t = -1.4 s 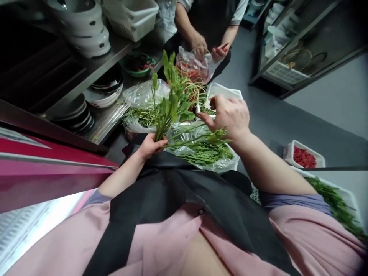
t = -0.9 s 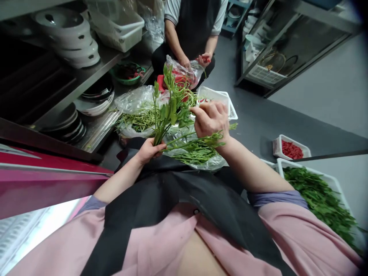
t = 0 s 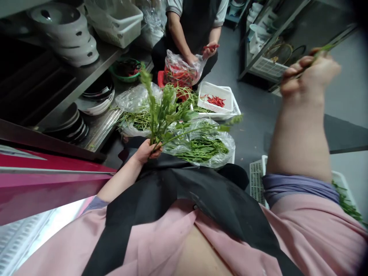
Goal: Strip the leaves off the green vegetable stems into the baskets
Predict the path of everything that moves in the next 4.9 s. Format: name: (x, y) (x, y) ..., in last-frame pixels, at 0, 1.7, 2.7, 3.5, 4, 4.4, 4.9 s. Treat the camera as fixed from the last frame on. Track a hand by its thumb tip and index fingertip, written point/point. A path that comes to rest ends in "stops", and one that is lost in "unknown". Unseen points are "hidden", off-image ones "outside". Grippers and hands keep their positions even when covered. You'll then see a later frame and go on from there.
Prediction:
handful of thin green tendrils: (316, 55) hidden (202, 114) (200, 116) (210, 111) (237, 113) (207, 113)
left hand: (160, 145)/(160, 151) (159, 147)/(159, 155) (155, 141)/(164, 141) (158, 145)/(160, 150) (161, 146)/(165, 150) stops

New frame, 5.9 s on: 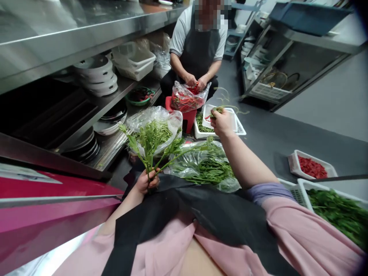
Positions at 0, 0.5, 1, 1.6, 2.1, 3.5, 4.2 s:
bunch of leafy green stems: (150, 151) (148, 147) (169, 149) (184, 155) (184, 156) (188, 156) (187, 162)
left hand: (153, 172)/(160, 173) (152, 167)/(158, 169) (168, 171)/(175, 175) (178, 174)/(188, 177) (178, 176)/(187, 180) (183, 180)/(187, 184) (180, 179)/(184, 188)
right hand: (208, 109)/(214, 111) (169, 114)/(171, 118) (187, 146)/(185, 143) (204, 159)/(200, 153) (209, 154)/(204, 154) (210, 148)/(205, 144) (207, 164)/(202, 156)

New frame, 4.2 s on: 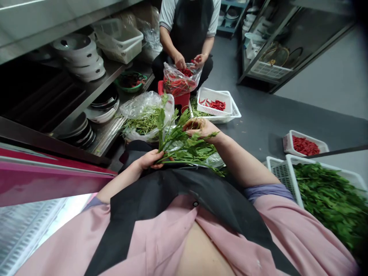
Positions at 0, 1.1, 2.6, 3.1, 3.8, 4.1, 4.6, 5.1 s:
bunch of leafy green stems: (171, 139) (174, 137) (172, 138) (170, 137) (134, 122) (131, 122) (151, 125) (166, 125)
handful of thin green tendrils: (194, 125) (200, 131) (187, 110) (187, 107) (165, 85) hidden hidden hidden
left hand: (164, 153)/(170, 163) (166, 153)/(171, 161) (165, 157)/(167, 164) (163, 156)/(166, 163) (142, 136)/(148, 143) (141, 135)/(147, 141) (156, 144)/(160, 151) (168, 144)/(169, 150)
right hand: (185, 136)/(183, 131) (187, 135)/(189, 129) (178, 116)/(179, 112) (178, 113)/(179, 114) (157, 86)/(161, 86) (156, 98)/(156, 99) (179, 103)/(183, 108) (233, 116)/(230, 111)

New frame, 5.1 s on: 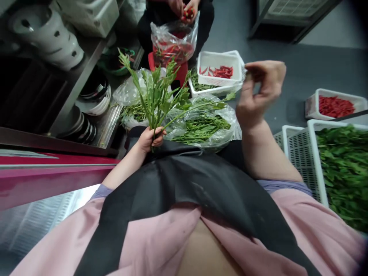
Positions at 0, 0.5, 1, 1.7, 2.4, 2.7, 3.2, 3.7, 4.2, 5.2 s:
bunch of leafy green stems: (156, 103) (170, 103) (172, 85) (185, 84) (186, 73) (194, 81) (186, 71) (132, 62) (174, 75) (193, 79)
clear plastic bag of leafy greens: (202, 125) (193, 122) (194, 121) (195, 126) (200, 123) stops
handful of green leaves: hidden hidden hidden hidden hidden hidden hidden (212, 109) (215, 104) (223, 98)
left hand: (161, 126)/(164, 132) (167, 111)/(174, 121) (183, 117)/(178, 114) (185, 112)/(182, 112) (188, 108)/(180, 111) (192, 112)/(184, 116) (191, 110)/(184, 111) (148, 92)/(147, 94) (170, 99)/(174, 104) (184, 108)/(180, 110)
right hand: (236, 75)/(232, 70) (218, 114)/(218, 118) (232, 114)/(230, 121) (210, 114)/(211, 117) (232, 99)/(231, 107) (198, 116)/(197, 120) (192, 119)/(193, 123) (213, 98)/(214, 102) (209, 105)/(204, 99) (209, 104)/(210, 104)

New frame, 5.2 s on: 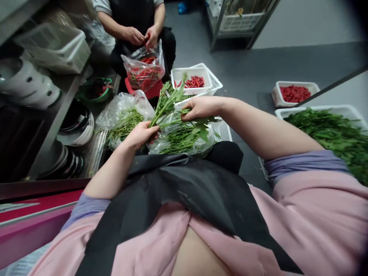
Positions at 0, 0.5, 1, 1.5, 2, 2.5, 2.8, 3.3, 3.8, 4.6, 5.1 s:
bunch of leafy green stems: (164, 106) (168, 109) (162, 108) (169, 112) (169, 118) (165, 114) (164, 111) (166, 108) (173, 111) (158, 98) (165, 102)
handful of green leaves: (193, 117) (196, 119) (207, 124) (206, 134) (207, 139) (204, 140) (228, 117) (189, 137) (203, 128) (234, 109) (200, 146)
left hand: (163, 130)/(159, 133) (161, 135)/(156, 135) (163, 132)/(157, 134) (166, 137)/(163, 136) (164, 138)/(158, 138) (166, 135)/(157, 138) (168, 134)/(159, 136) (166, 130)/(163, 132) (172, 133)/(170, 133) (163, 122)/(158, 127) (168, 129)/(164, 133)
right hand: (182, 124)/(184, 123) (185, 125)/(186, 123) (202, 132)/(199, 130) (206, 139)/(198, 135) (210, 140)/(200, 137) (200, 142)/(197, 140) (213, 114)/(210, 116) (185, 139)/(184, 139) (177, 134)/(176, 135) (222, 100)/(224, 104) (187, 138)/(184, 140)

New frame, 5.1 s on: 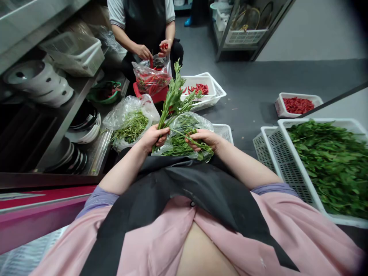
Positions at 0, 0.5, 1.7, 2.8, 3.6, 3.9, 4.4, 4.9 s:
bunch of leafy green stems: (170, 103) (178, 111) (178, 127) (170, 124) (172, 120) (171, 118) (174, 121) (169, 124)
handful of green leaves: (201, 147) (198, 143) (195, 143) (210, 135) (210, 129) (207, 134) hidden hidden
left hand: (172, 129)/(168, 133) (178, 134)/(171, 137) (179, 142)/(177, 142) (172, 140)/(172, 141) (172, 140)/(174, 144) (170, 141)/(169, 142) (174, 139)/(173, 142) (170, 141)/(169, 144)
right hand: (189, 138)/(186, 141) (191, 133)/(191, 135) (186, 142)/(191, 144) (203, 131)/(201, 131) (199, 128)/(198, 130) (201, 134)/(199, 133) (190, 137)/(186, 137) (194, 142)/(193, 139)

